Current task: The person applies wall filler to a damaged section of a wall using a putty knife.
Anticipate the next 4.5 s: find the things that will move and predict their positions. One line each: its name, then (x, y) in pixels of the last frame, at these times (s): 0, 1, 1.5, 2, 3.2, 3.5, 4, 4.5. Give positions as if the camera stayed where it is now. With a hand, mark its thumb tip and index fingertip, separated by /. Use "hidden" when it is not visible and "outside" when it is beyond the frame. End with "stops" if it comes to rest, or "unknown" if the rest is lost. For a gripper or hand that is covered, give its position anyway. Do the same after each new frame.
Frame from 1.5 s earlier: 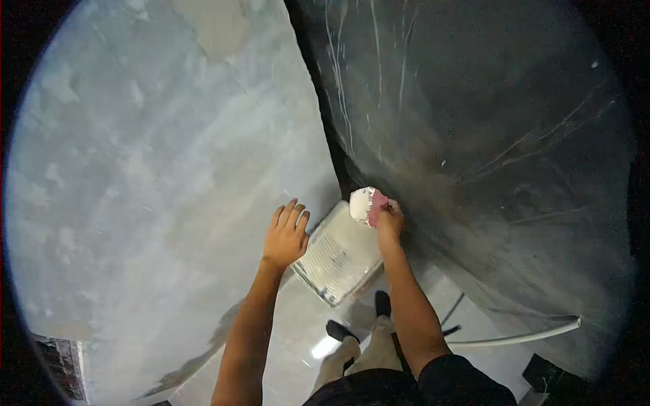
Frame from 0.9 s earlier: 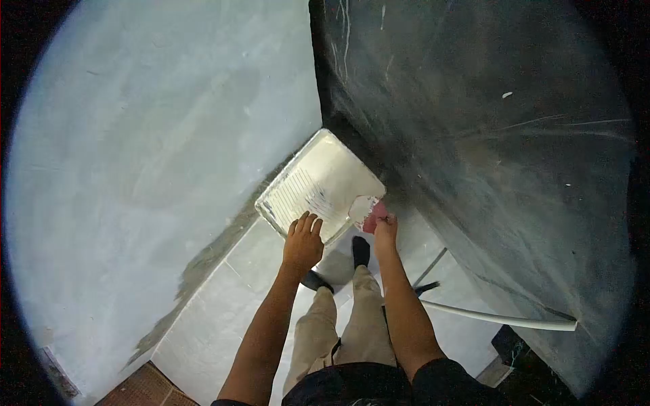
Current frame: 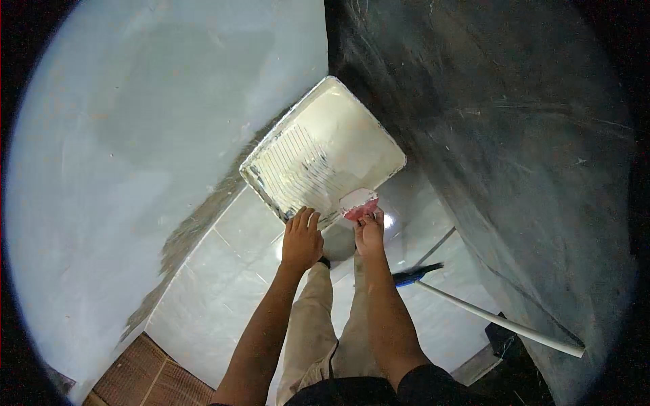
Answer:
pink plastic putty scraper: (359, 205) (357, 157) (334, 148) (334, 149) (304, 160) (285, 107) (279, 117) hidden
left hand: (317, 234)/(317, 214) (313, 217)/(311, 196) (304, 216)/(301, 195) (298, 222)/(295, 203) (261, 227)/(256, 205) (220, 189)/(212, 157) (160, 244)/(126, 210) unknown
right hand: (363, 213)/(369, 205) (367, 159)/(373, 140) (344, 148)/(341, 132) (342, 146)/(341, 132) (315, 154)/(314, 147) (306, 111)/(305, 102) (297, 162)/(307, 97) unknown

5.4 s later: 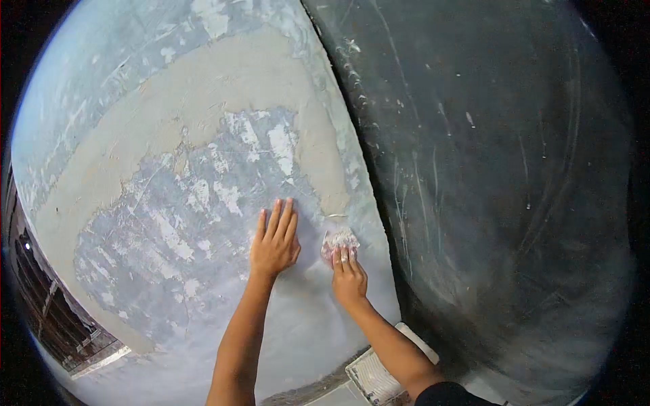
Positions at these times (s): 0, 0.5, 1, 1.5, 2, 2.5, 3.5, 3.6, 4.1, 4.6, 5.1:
pink plastic putty scraper: (339, 244) (364, 211) (361, 193) (357, 203) (365, 196) (369, 199) (377, 193) (360, 202) (357, 210) (378, 217) (354, 207)
right hand: (338, 266)/(339, 248) (379, 207)/(374, 197) (377, 186)/(373, 178) (369, 196)/(368, 186) (377, 191)/(376, 181) (377, 191)/(378, 184) (383, 192)/(385, 181) (372, 197)/(374, 187) (368, 207)/(370, 198) (384, 215)/(387, 206) (367, 203)/(370, 192)

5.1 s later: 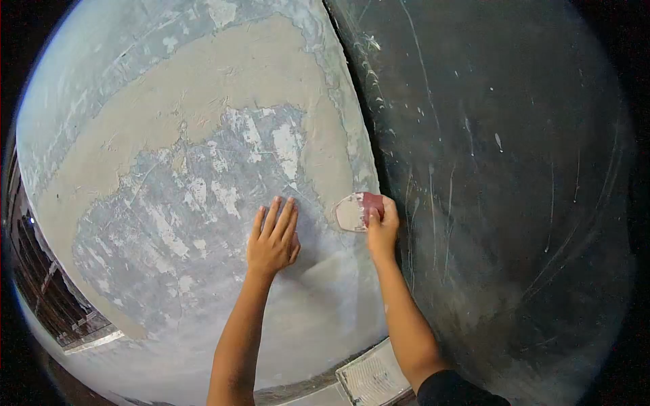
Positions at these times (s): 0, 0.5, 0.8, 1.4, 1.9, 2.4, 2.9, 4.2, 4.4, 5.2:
pink plastic putty scraper: (359, 212) (386, 200) (383, 213) (360, 222) (388, 214) (372, 222) (373, 205) (370, 214) (384, 208) (356, 218)
right hand: (373, 210)/(377, 198) (395, 202)/(400, 192) (393, 209)/(399, 200) (377, 218)/(381, 208) (396, 213)/(399, 206) (383, 219)/(386, 210) (384, 203)/(389, 193) (384, 209)/(386, 202) (395, 207)/(399, 197) (370, 215)/(372, 207)

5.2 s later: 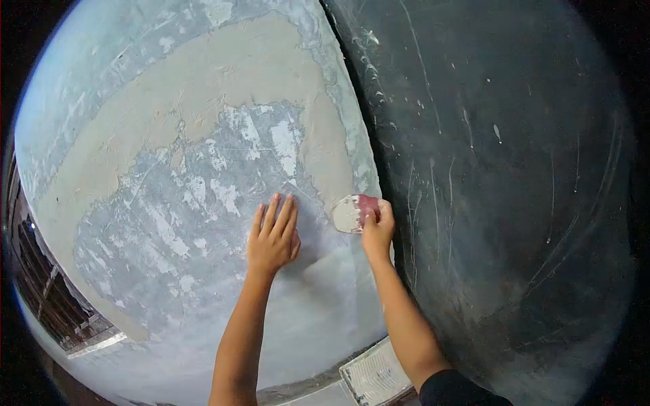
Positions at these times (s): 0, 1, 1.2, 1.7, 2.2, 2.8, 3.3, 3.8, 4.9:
pink plastic putty scraper: (355, 213) (387, 225) (364, 212) (387, 236) (390, 291) (391, 340) (384, 351) (380, 349) (383, 360)
left hand: (292, 232)/(293, 205) (292, 232)/(293, 204) (291, 233)/(293, 205) (292, 232)/(293, 205) (326, 288)/(332, 269) (355, 358)/(355, 346) (355, 386)/(355, 375) (360, 389)/(359, 379) (358, 397)/(357, 388)
right hand: (369, 210)/(371, 202) (392, 224)/(395, 217) (377, 211)/(380, 204) (393, 235)/(396, 229) (400, 287)/(400, 282) (397, 338)/(397, 334) (388, 351)/(387, 347) (384, 349)/(382, 346) (388, 358)/(388, 356)

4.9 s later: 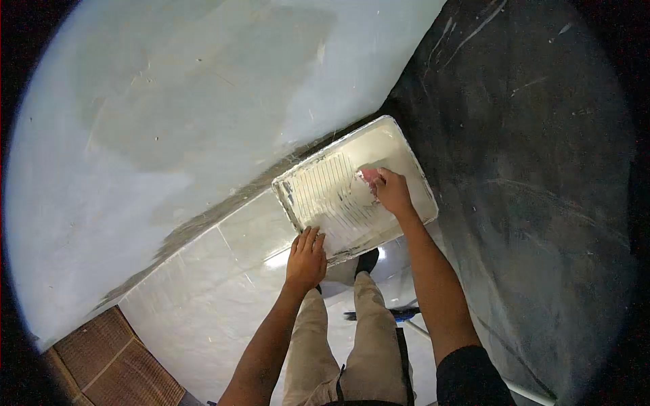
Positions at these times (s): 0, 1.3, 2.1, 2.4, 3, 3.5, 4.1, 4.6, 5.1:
pink plastic putty scraper: (366, 181) (417, 213) (513, 163) (304, 24) (276, 14) (346, 186) hidden hidden hidden
left hand: (323, 254)/(321, 235) (257, 313)/(254, 305) unknown
right hand: (376, 179)/(375, 175) (420, 246)/(436, 191) (345, 262)/(558, 261) (239, 187)/(228, 34) (231, 139)/(213, 34) (334, 231)/(329, 195) unknown

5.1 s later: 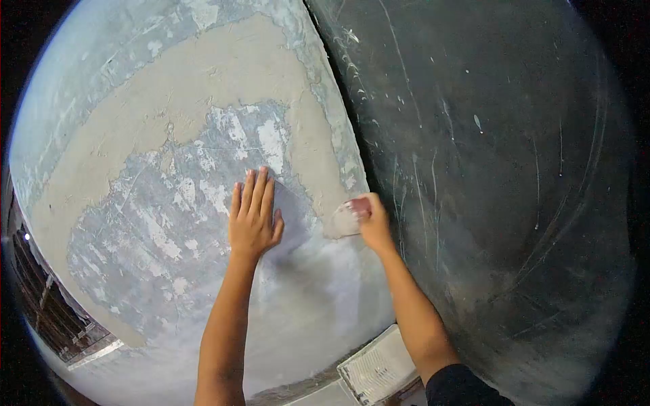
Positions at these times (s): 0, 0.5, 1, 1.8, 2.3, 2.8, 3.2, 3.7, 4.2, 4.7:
pink plastic putty scraper: (351, 216) (375, 213) (362, 217) (363, 224) (350, 220) (368, 225) (366, 228) (377, 227) (390, 271) (386, 327)
right hand: (363, 213)/(360, 199) (378, 211)/(379, 199) (372, 216)/(372, 201) (372, 219)/(373, 208) (361, 219)/(360, 205) (376, 222)/(376, 211) (375, 226)/(376, 214) (383, 223)/(386, 215) (398, 274)/(397, 264) (390, 325)/(390, 321)

